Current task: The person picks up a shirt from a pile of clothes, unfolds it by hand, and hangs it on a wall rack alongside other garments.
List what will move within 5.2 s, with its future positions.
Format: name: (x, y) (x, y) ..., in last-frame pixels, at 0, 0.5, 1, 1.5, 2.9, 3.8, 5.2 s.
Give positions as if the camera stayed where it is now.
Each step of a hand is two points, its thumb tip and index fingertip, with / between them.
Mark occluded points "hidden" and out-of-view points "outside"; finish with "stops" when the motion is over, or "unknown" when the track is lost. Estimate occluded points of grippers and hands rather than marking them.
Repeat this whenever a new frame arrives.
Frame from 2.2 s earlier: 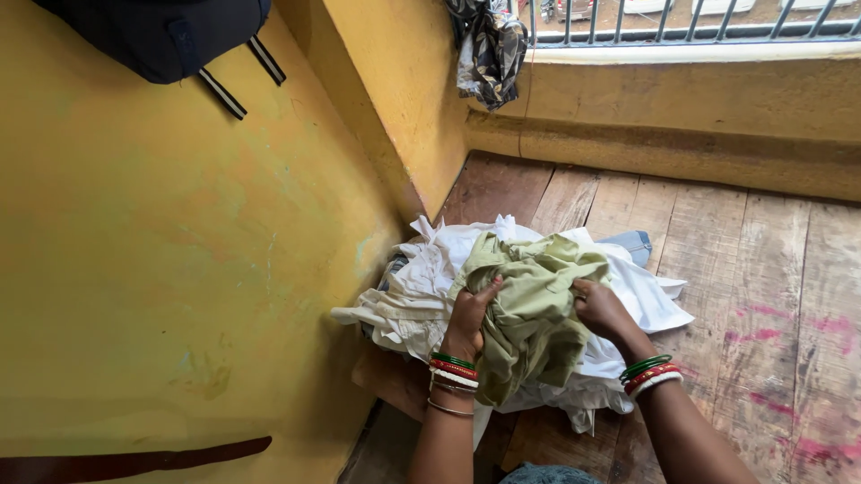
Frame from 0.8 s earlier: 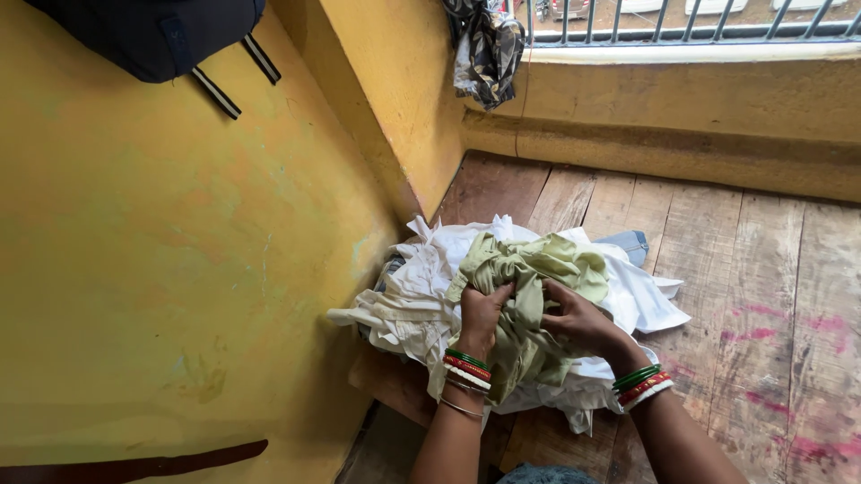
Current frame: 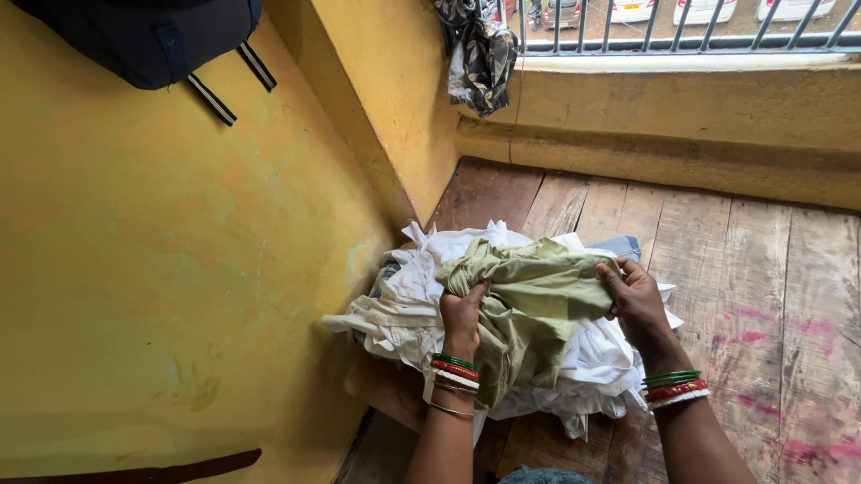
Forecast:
light green shirt: (527, 307) (517, 308) (519, 307) (521, 314) (547, 294) (525, 279) (533, 287)
left hand: (485, 282)/(478, 269) (477, 294)/(476, 281) (466, 298)/(461, 282) (483, 283)/(498, 295) (464, 328)/(477, 328) (508, 277)/(504, 279) (500, 305)/(504, 296)
right hand: (605, 268)/(594, 265) (579, 316)/(582, 297) (595, 292)/(588, 283) (559, 294)/(568, 263) (667, 258)/(666, 237) (574, 290)/(572, 272) (595, 277)/(610, 240)

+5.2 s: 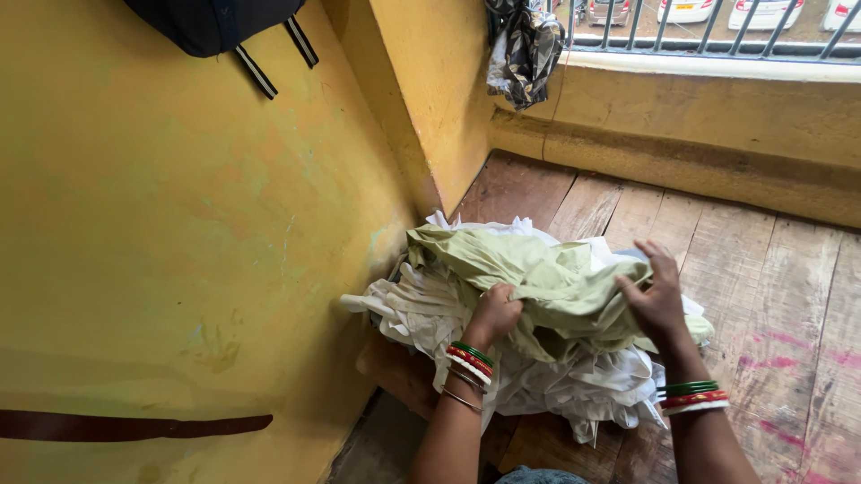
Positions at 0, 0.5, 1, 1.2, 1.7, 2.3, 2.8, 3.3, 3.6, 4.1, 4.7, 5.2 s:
light green shirt: (552, 285) (554, 282) (554, 290) (558, 293) (559, 283) (568, 283) (562, 286) (568, 283) (567, 284) (568, 289) stops
left hand: (516, 300)/(520, 292) (536, 276)/(538, 274) (534, 316)/(544, 305) (530, 301)/(541, 293) (522, 276)/(531, 264) (531, 312)/(534, 303) (514, 282)/(528, 265) (575, 312)/(583, 293) (499, 277)/(509, 274) (501, 256)/(498, 232) (592, 338)/(572, 286) (562, 322)/(561, 301)
right hand: (617, 279)/(635, 244) (561, 314)/(571, 279) (621, 295)/(620, 269) (602, 319)/(605, 276) (555, 316)/(567, 299) (627, 277)/(617, 267) (606, 295)/(607, 272) (582, 299)/(586, 273) (623, 282)/(613, 268) (631, 275)/(617, 263) (586, 281)/(591, 264) (609, 287)/(605, 275)

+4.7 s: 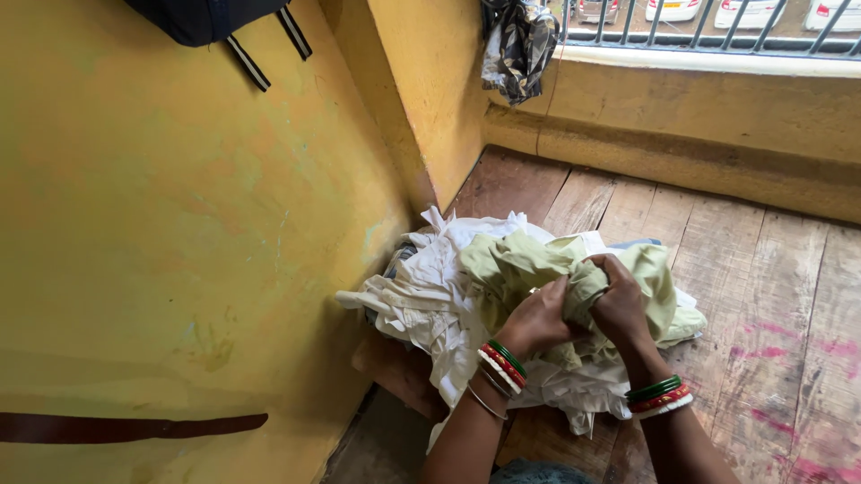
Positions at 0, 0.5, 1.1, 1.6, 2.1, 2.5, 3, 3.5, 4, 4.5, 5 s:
light green shirt: (572, 285) (570, 290) (565, 292) (553, 297) (560, 296) (554, 295) (560, 294) stops
left hand: (589, 337)/(569, 286) (560, 321)/(558, 300) (537, 305)/(545, 283) (508, 297)/(514, 276) (550, 329)/(549, 289) (511, 306)/(514, 290) (550, 320)/(545, 277) (520, 302)/(524, 287) (566, 315)/(553, 279) (516, 313)/(517, 295) (564, 308)/(546, 274)
right hand: (582, 281)/(587, 264) (604, 287)/(601, 275) (567, 294)/(573, 282) (553, 323)/(543, 291) (563, 307)/(567, 286) (550, 318)/(548, 292) (569, 310)/(572, 276) (570, 325)/(556, 273) (575, 308)/(585, 276) (562, 326)/(554, 282) (572, 314)/(581, 284)

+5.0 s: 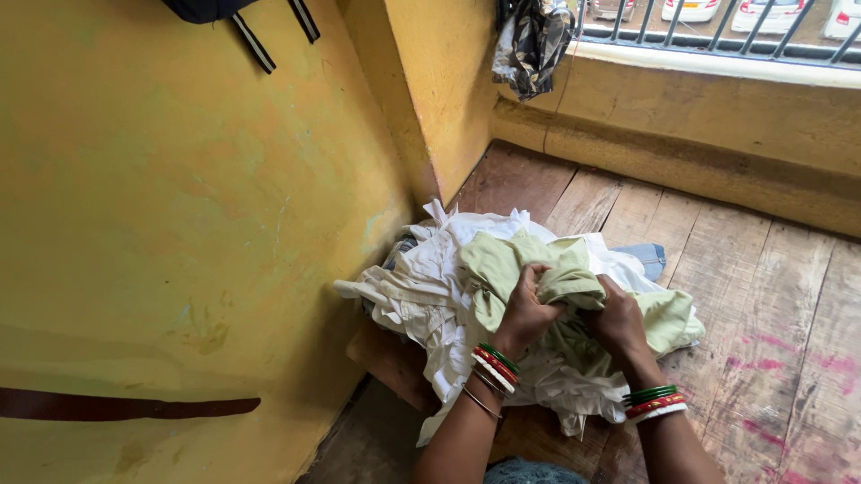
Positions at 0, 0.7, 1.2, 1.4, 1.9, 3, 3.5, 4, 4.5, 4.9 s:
left hand: (574, 299)/(556, 264) (526, 292)/(529, 278) (567, 291)/(555, 277) (563, 304)/(552, 277) (531, 288)/(529, 271) (533, 291)/(552, 266) (525, 263)/(521, 242) (512, 255)/(516, 255) (454, 270)/(473, 270) (535, 270)/(520, 236)
right hand: (580, 305)/(591, 275) (571, 318)/(568, 276) (577, 303)/(582, 280) (590, 297)/(601, 276) (572, 306)/(586, 289) (566, 283)/(576, 250) (574, 260)/(559, 265) (592, 257)/(584, 263) (775, 197)/(760, 197) (643, 251)/(639, 250)

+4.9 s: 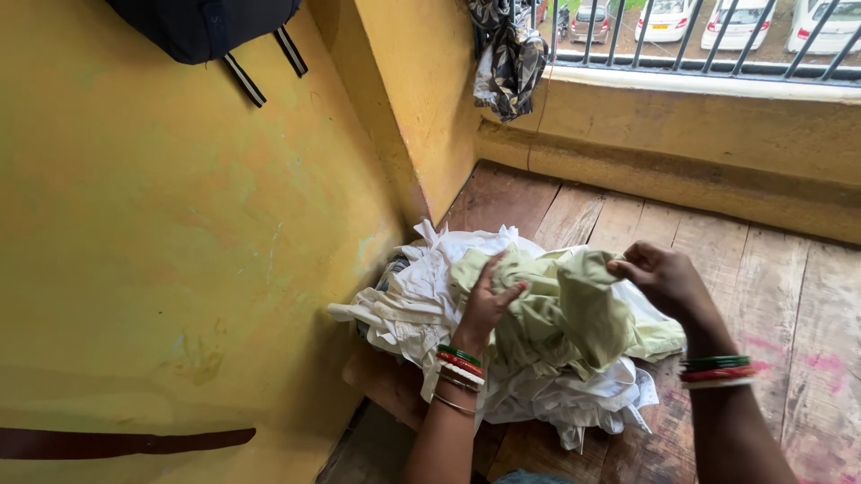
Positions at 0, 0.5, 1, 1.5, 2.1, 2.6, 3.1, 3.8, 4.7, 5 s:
light green shirt: (562, 309) (568, 314) (563, 315) (569, 299) (556, 304) (559, 284) (548, 272) (548, 269) (554, 315) (553, 318)
left hand: (524, 285)/(508, 251) (535, 304)/(534, 294) (505, 285)/(510, 286) (499, 300)/(490, 268) (496, 300)/(488, 287) (415, 277)/(415, 279) (545, 308)/(516, 279) (448, 253)/(473, 241) (515, 296)/(531, 293) (514, 292)/(533, 292)
right hand: (627, 262)/(623, 261) (612, 242)/(613, 238) (612, 272)/(609, 261) (654, 275)/(646, 250) (553, 342)/(550, 318) (634, 253)/(616, 257) (579, 244)/(559, 234) (613, 233)/(628, 201) (538, 304)/(518, 308) (539, 300)/(519, 300)

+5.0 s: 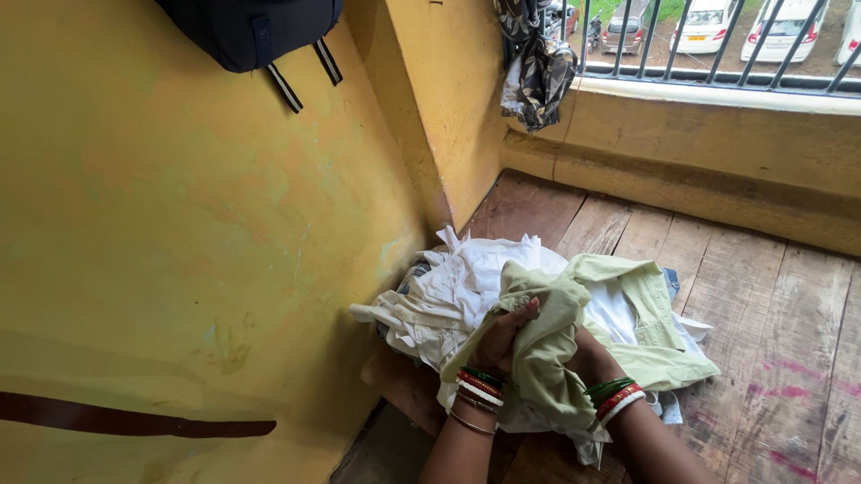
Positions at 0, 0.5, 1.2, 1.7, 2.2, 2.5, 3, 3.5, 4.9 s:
light green shirt: (572, 329) (572, 338) (575, 304) (545, 290) (550, 295) (545, 271) (578, 290) (585, 297) (594, 286)
left hand: (534, 301)/(553, 302) (540, 295)/(564, 300) (413, 270)/(431, 266) (413, 242)/(410, 228) (456, 259)/(454, 239) (358, 269)/(368, 255) (505, 271)/(507, 263) (506, 314)/(508, 304) (538, 331)/(539, 318)
right hand: (557, 311)/(537, 310) (530, 329)/(511, 325) (770, 216)/(758, 205) (744, 232)/(760, 206) (559, 340)/(565, 349) (687, 231)/(669, 223) (655, 261)/(671, 242) (560, 338)/(557, 326) (681, 214)/(684, 205)

